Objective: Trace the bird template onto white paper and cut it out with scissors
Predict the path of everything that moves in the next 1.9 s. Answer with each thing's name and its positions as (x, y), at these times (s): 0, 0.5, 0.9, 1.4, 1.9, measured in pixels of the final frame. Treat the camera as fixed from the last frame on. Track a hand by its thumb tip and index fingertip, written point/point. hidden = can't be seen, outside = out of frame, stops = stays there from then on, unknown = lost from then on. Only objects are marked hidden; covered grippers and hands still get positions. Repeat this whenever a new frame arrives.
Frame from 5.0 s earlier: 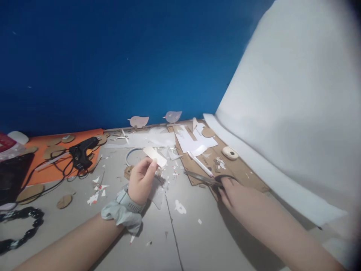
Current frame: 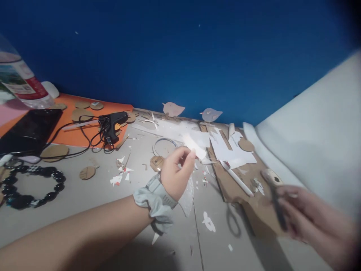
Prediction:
black-handled scissors: (276, 202) (248, 156) (242, 170) (240, 171) (260, 169)
small white paper piece: (195, 147) (198, 148) (220, 184) (224, 187) (233, 177)
left hand: (194, 151)/(193, 163) (198, 154)/(195, 166) (218, 184)/(210, 192) (220, 189)/(211, 197) (219, 190)/(220, 198)
right hand: (271, 192)/(274, 183) (244, 169)/(227, 161) (222, 192)/(225, 190) (222, 192)/(228, 192) (229, 177)/(237, 185)

